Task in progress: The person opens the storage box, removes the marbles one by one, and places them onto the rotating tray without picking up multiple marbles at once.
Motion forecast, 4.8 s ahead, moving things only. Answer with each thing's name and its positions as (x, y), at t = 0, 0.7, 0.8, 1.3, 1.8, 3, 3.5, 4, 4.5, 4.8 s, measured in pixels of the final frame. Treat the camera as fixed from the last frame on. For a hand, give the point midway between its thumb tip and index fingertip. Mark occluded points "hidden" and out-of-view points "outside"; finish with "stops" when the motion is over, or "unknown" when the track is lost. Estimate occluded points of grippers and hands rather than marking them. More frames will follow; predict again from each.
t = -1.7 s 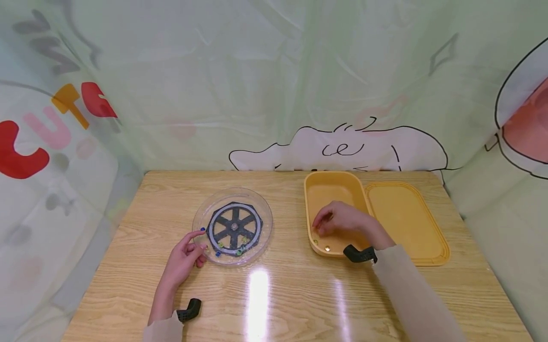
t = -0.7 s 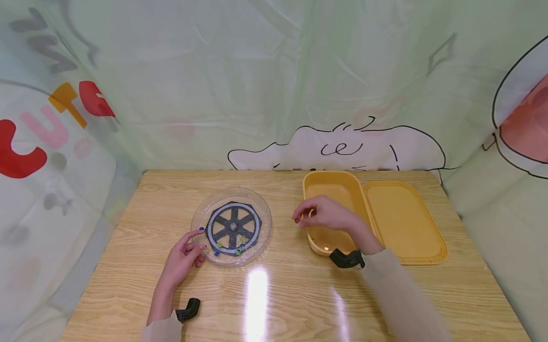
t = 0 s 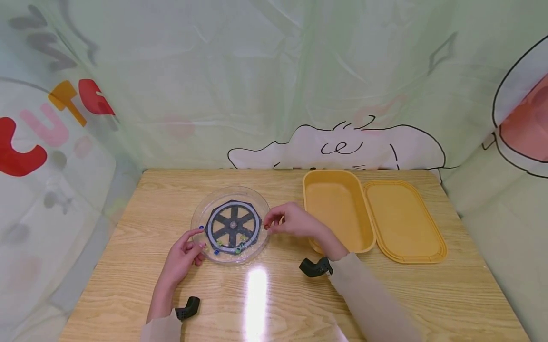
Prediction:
red marble: (266, 227) (254, 232) (253, 233) (253, 233) (253, 233) (234, 253) stops
right hand: (279, 228) (264, 234) (265, 235) (265, 235) (265, 235) (277, 225) (297, 216) (317, 215) (326, 221) (327, 226)

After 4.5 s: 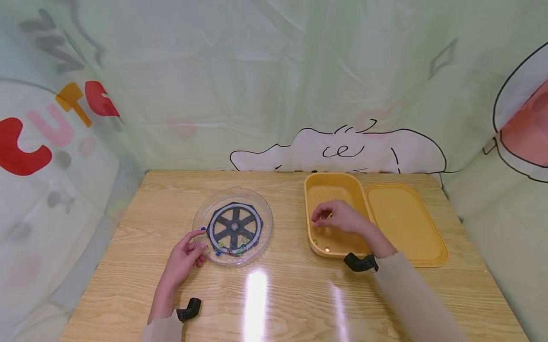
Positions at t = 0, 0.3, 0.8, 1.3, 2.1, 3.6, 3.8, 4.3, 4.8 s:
yellow-green marble: (316, 242) (316, 242) (316, 242) (316, 242) (316, 242) (316, 244) (316, 244) (315, 236) (319, 226)
right hand: (327, 223) (328, 229) (330, 239) (329, 243) (330, 244) (329, 245) (329, 244) (329, 236) (331, 225)

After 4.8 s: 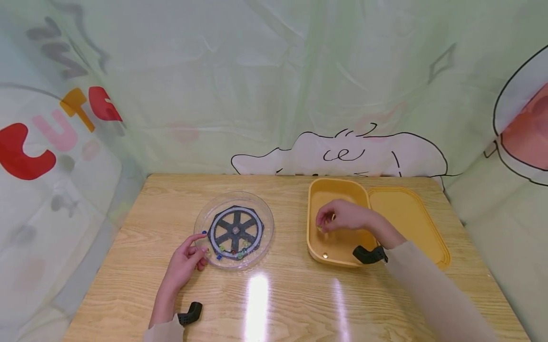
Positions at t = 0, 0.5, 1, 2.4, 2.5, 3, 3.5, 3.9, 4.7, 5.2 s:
yellow-green marble: (319, 229) (311, 223) (284, 225) (251, 244) (252, 244) (245, 250) hidden hidden hidden hidden
right hand: (332, 229) (323, 224) (298, 227) (265, 245) (265, 245) (268, 241) (287, 230) (317, 222) (337, 254) (341, 258)

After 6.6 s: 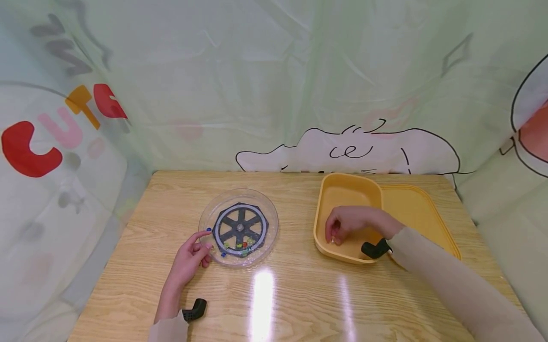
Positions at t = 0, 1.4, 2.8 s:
shiny pale marble: (333, 239) (303, 229) (244, 248)
right hand: (345, 241) (313, 230) (257, 249)

